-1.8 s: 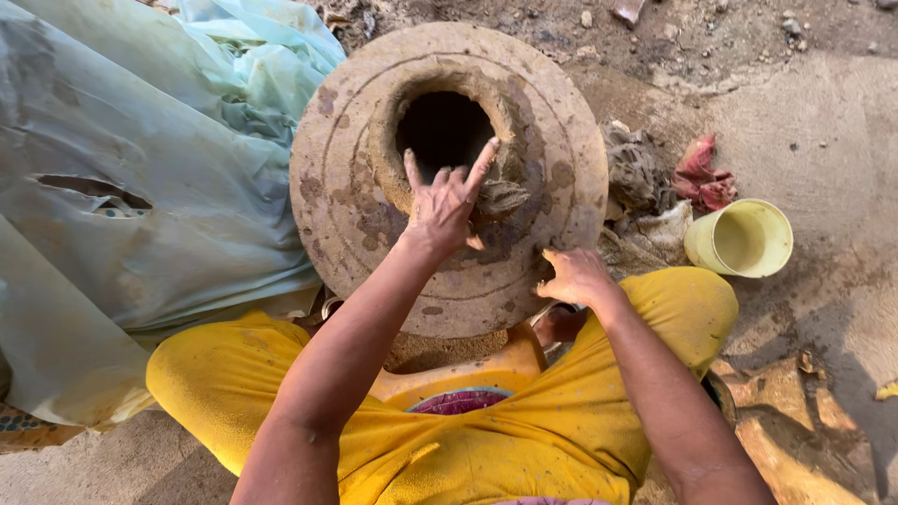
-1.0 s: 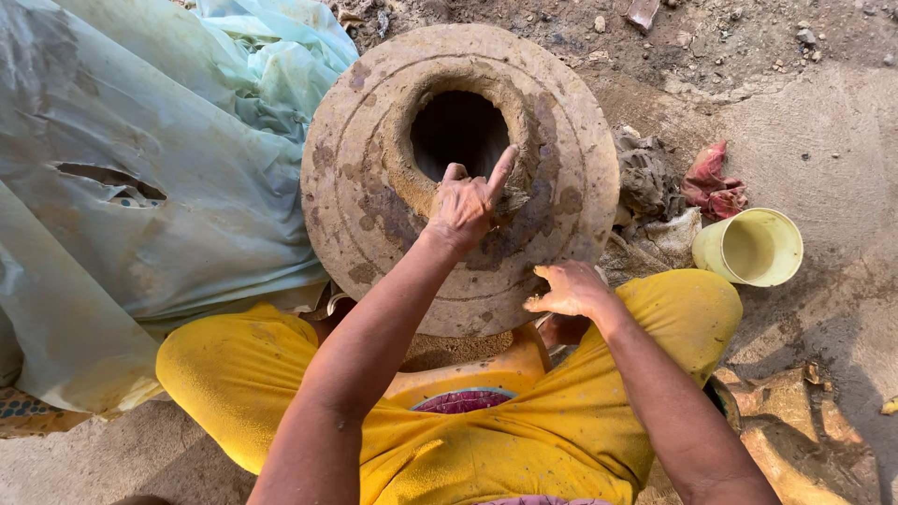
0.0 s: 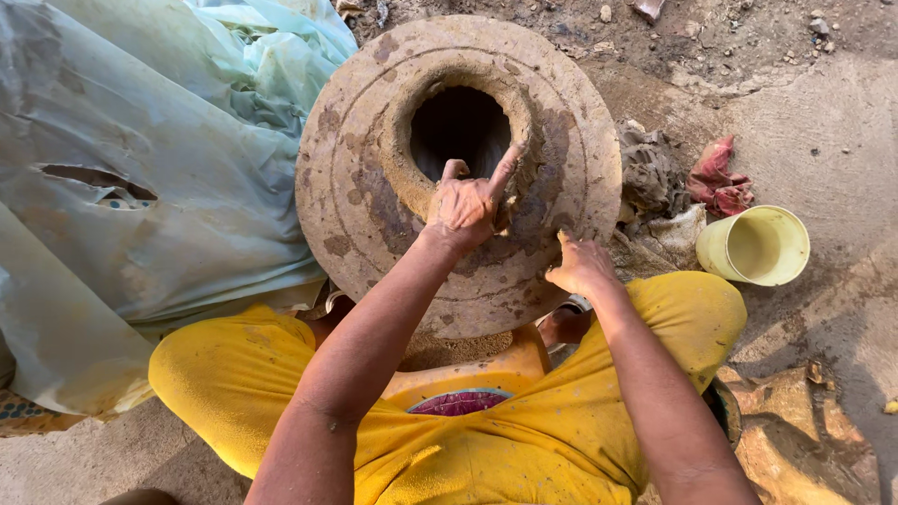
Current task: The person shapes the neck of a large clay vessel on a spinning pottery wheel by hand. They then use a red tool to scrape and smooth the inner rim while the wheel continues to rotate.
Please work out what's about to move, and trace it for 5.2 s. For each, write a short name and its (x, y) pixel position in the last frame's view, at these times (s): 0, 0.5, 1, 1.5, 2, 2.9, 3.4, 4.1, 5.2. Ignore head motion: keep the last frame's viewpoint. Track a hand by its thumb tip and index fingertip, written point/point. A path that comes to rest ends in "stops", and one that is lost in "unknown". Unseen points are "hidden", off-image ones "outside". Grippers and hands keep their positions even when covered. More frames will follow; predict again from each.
round pottery wheel: (459, 177) (458, 181) (455, 184) (457, 183) (457, 197) (460, 215) stops
clay vessel: (459, 139) (459, 144) (457, 149) (460, 147) (457, 161) (459, 170) (458, 170) (457, 172) (454, 180)
left hand: (500, 208)/(518, 140) (497, 224)/(525, 143) (489, 207)/(525, 133) (523, 231)/(532, 125) (519, 193)/(516, 110) (481, 214)/(482, 211) (519, 200)/(497, 185) (474, 213)/(472, 215) (452, 231)/(452, 225)
right hand: (550, 276)/(566, 229) (539, 291)/(554, 247) (528, 288)/(549, 248) (542, 283)/(566, 240) (554, 282)/(573, 242) (543, 234)/(537, 218) (444, 296)/(437, 257) (522, 238)/(540, 191) (537, 232)/(540, 179)

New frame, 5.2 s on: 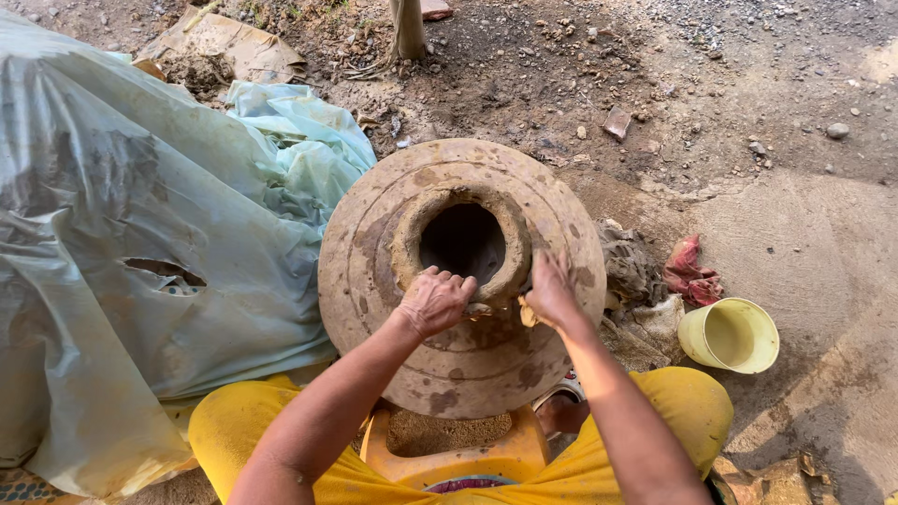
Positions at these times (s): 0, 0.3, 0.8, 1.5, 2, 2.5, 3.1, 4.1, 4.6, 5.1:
round pottery wheel: (462, 278) (462, 282) (461, 285) (461, 278) (461, 278) (457, 276) (457, 276) (434, 290) (446, 275) (466, 262)
clay vessel: (462, 248) (462, 250) (462, 254) (467, 250) (466, 252) (470, 247) (476, 245) (477, 245) (470, 232) (470, 232)
small lump of clay: (529, 314) (484, 346) (484, 374) (526, 324) (521, 335) (498, 355) (517, 334) (409, 361) (516, 340) outside
left hand: (462, 294)/(461, 289) (478, 292)/(474, 293) (488, 292)/(470, 247) (482, 291)/(478, 294) (498, 298)/(490, 249) (493, 286)/(488, 282) (467, 285)/(456, 285) (511, 271)/(515, 235) (353, 301)/(344, 286) (373, 320)/(359, 294)
right hand: (536, 294)/(537, 247) (479, 330)/(510, 295) (482, 362)/(471, 370) (546, 300)/(541, 271) (543, 315)/(552, 262) (496, 338)/(532, 291) (520, 319)/(544, 283) (401, 307)/(393, 300) (517, 332)/(517, 314) (893, 297)/outside

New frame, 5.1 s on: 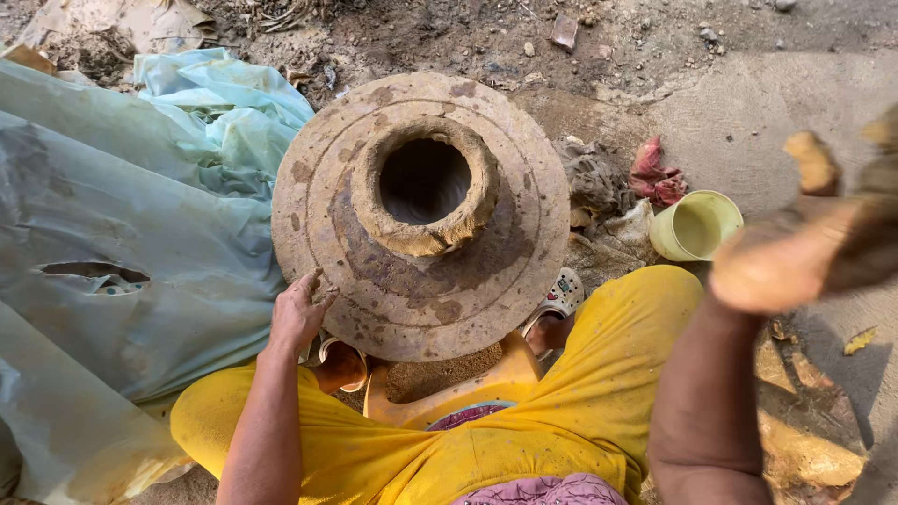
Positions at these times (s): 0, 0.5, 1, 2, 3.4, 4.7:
round pottery wheel: (421, 217) (394, 230) (394, 230) (396, 245) (409, 222) (399, 238)
small lump of clay: (873, 175) (632, 167) (414, 231) hidden hidden hidden
left hand: (336, 295)/(316, 272) (406, 269)/(325, 228) (461, 267)/(376, 247) (336, 288)/(294, 259) (339, 297)/(307, 268) (338, 302)/(307, 271)
right hand: (843, 173)/(865, 130) (594, 187)/(596, 150) (403, 248)/(400, 238) (437, 266)/(424, 259) outside (458, 253)/(463, 214)

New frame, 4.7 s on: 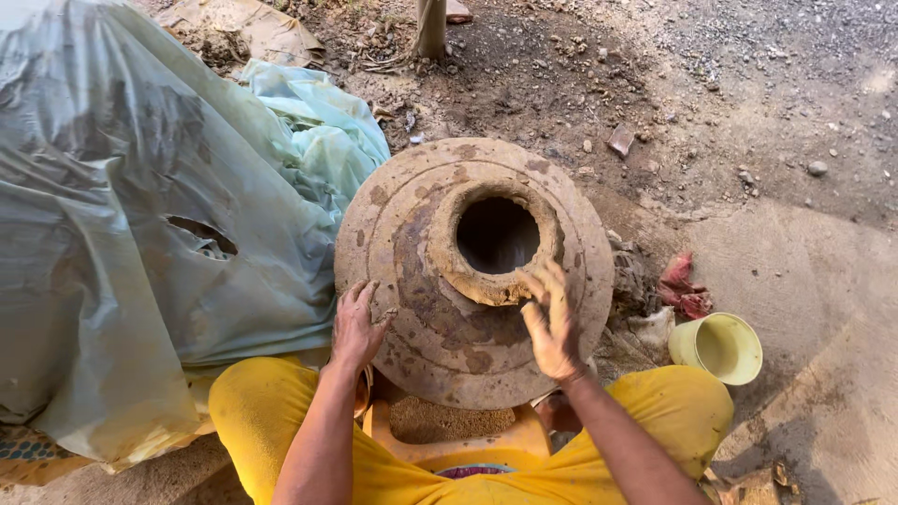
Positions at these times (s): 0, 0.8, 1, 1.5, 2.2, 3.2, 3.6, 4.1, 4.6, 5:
clay vessel: (494, 240) (486, 249) (480, 253) (478, 251) (470, 263) (467, 268) stops
left hand: (391, 316)/(372, 281) (507, 223)/(526, 163) (515, 214)/(518, 163) (536, 185)/(549, 163) (518, 213)/(520, 189) (512, 206)/(528, 183) (524, 229)/(522, 168) (525, 219)/(537, 168) (521, 213)/(552, 182) (515, 217)/(521, 202)
right hand: (531, 301)/(540, 267) (562, 349)/(575, 340) (556, 348)/(571, 336) (537, 374)/(557, 361) (554, 332)/(569, 309) (546, 335)/(561, 318) (534, 357)/(547, 336) (550, 347)/(563, 327) (537, 351)/(549, 331) (539, 355)/(551, 337)

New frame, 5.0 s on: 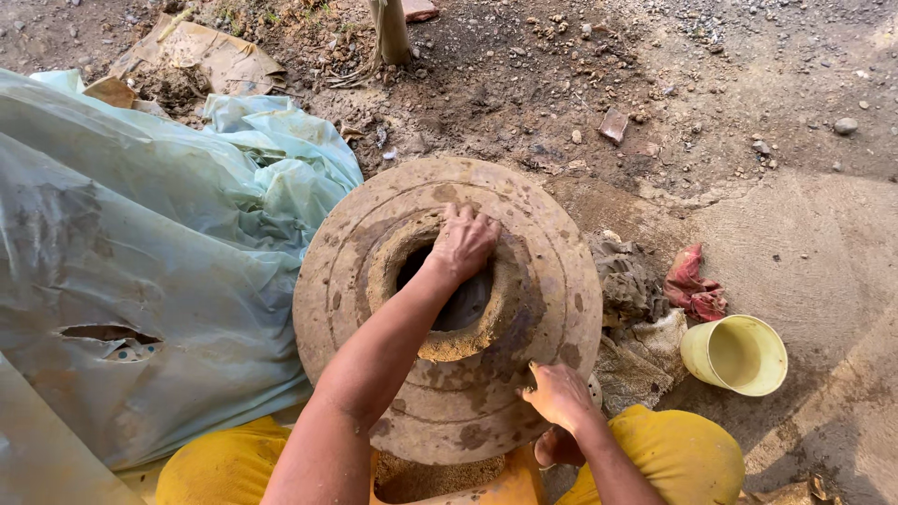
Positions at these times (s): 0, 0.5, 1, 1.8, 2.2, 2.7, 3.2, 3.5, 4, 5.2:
left hand: (482, 241)/(488, 223) (477, 242)/(485, 214) (480, 233)/(493, 212) (485, 231)/(503, 199) (481, 242)/(481, 221) (476, 254)/(473, 189) (486, 256)/(486, 163) (476, 231)/(476, 217) (470, 231)/(471, 213) (469, 233)/(468, 222)
right hand: (521, 393)/(535, 368) (509, 385)/(530, 361) (518, 391)/(531, 359) (534, 356)/(560, 326) (523, 391)/(542, 379) (503, 404)/(522, 376) (530, 385)/(545, 373) (513, 399)/(531, 375) (531, 373)/(552, 349) (521, 382)/(543, 357)

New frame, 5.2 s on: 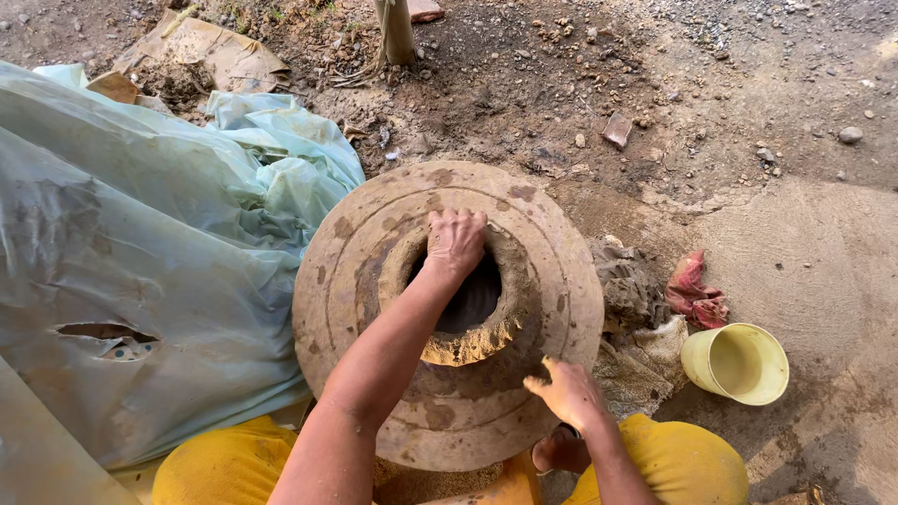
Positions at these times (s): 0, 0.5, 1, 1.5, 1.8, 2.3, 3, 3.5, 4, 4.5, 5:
left hand: (472, 236)/(470, 225) (473, 238)/(475, 213) (476, 254)/(468, 209) (473, 262)/(464, 203) (471, 238)/(495, 197) (407, 266)/(364, 236) (398, 299)/(385, 275) (400, 272)/(401, 247) (402, 317)/(384, 299) (391, 285)/(383, 258) (421, 325)/(393, 319)
right hand: (521, 387)/(543, 363) (527, 390)/(547, 364) (526, 396)/(544, 369) (531, 388)/(547, 368) (521, 399)/(539, 372) (531, 349)/(532, 329) (426, 251)/(429, 267) (410, 298)/(428, 314) (416, 244)/(445, 245) (405, 294)/(422, 277) (441, 219)/(457, 227)

